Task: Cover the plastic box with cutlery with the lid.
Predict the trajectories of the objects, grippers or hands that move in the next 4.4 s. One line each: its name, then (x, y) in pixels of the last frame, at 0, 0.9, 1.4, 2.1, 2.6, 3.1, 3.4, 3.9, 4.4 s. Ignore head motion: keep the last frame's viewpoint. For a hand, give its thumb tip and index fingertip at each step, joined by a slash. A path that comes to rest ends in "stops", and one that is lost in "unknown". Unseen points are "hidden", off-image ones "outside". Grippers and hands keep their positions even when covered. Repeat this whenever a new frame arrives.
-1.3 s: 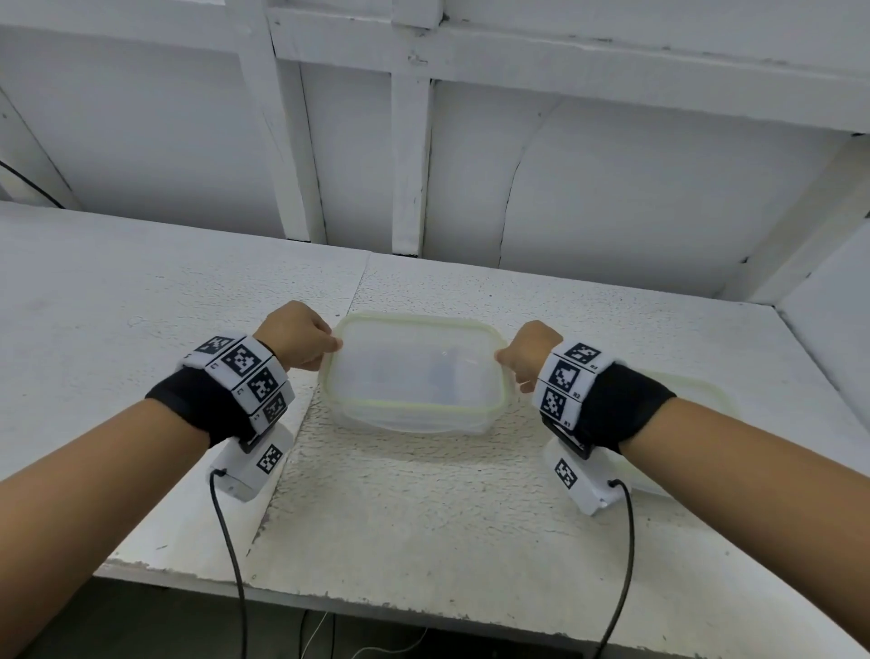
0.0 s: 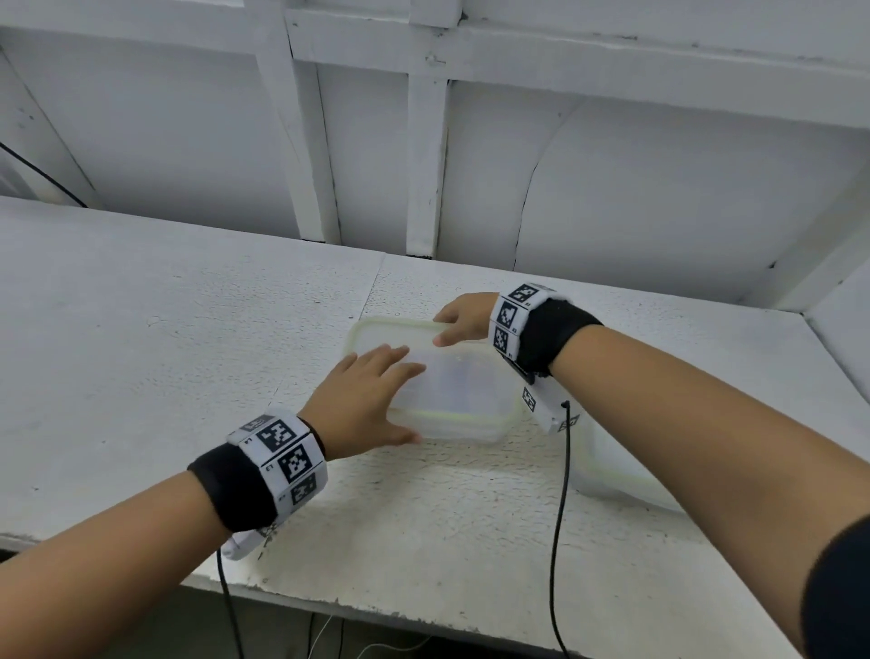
small clear plastic box with green-rimmed lid and dark contents: (435, 380) (428, 381) (434, 279) (431, 264) stops
clear plastic box with green-rimmed lid and white cutlery: (639, 462) (639, 462) (639, 462) (639, 462) (639, 462) (656, 447) (568, 390) (413, 334) (411, 331)
left hand: (424, 432)/(424, 354) (347, 368)/(333, 360) (361, 279)/(365, 276) (365, 255)/(364, 254) (490, 290)/(502, 295) (584, 383)/(567, 399) (479, 342)/(477, 352) (340, 301)/(343, 304) (338, 295)/(336, 297)
right hand: (431, 341)/(440, 332) (500, 390)/(503, 374) (496, 285)/(496, 281) (485, 270)/(489, 279) (647, 292)/(631, 282) (732, 404)/(728, 413) (651, 357)/(636, 352) (489, 313)/(486, 296) (485, 309)/(494, 299)

